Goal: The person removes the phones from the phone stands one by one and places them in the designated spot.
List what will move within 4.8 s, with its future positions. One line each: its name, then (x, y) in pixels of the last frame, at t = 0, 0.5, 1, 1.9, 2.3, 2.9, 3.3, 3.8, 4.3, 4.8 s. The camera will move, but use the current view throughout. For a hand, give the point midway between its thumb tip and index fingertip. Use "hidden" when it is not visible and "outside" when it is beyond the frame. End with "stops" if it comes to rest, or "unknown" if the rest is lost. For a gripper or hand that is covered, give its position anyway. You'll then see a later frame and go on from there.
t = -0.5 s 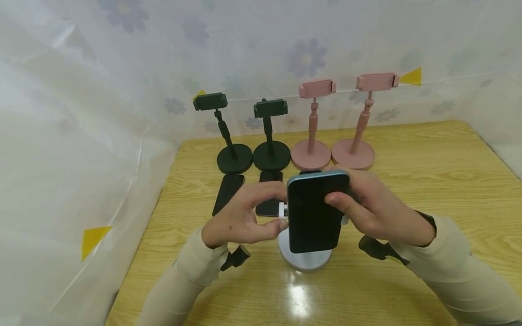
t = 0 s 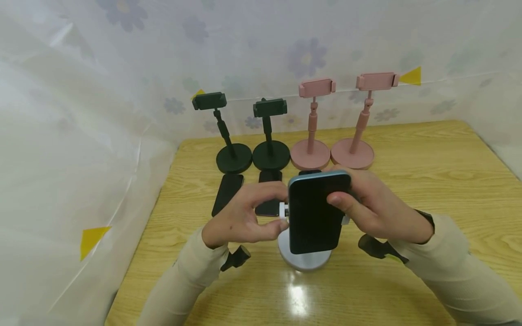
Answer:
light blue smartphone with black screen: (316, 213) (316, 215) (315, 217) (317, 207) (321, 200) (315, 206) (300, 207) (240, 183) (243, 178) (246, 185)
white phone stand: (305, 257) (306, 259) (303, 262) (305, 253) (305, 253) (305, 253) (305, 253) (305, 253) (305, 253) (297, 232)
left hand: (294, 217) (294, 217) (295, 216) (284, 202) (284, 218) (311, 223) (296, 218) (243, 191) (245, 184) (247, 190)
right hand: (323, 197) (326, 200) (323, 201) (330, 194) (339, 186) (331, 196) (328, 190) (348, 170) (309, 216) (296, 224)

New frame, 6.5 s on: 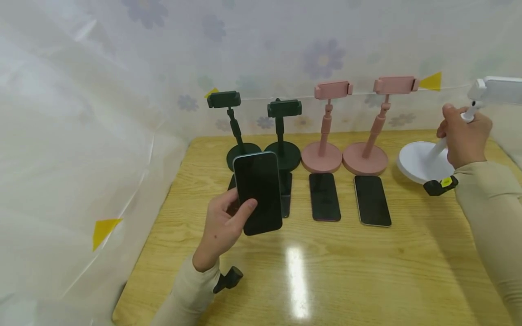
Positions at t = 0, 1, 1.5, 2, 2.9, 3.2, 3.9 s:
light blue smartphone with black screen: (259, 194) (264, 199) (263, 203) (262, 203) (303, 203) (313, 204) (336, 203)
white phone stand: (447, 140) (436, 136) stops
left hand: (260, 198) (265, 203) (264, 207) (263, 207) (303, 208) (314, 208) (320, 217)
right hand: (449, 112) (435, 117) (434, 128) unknown

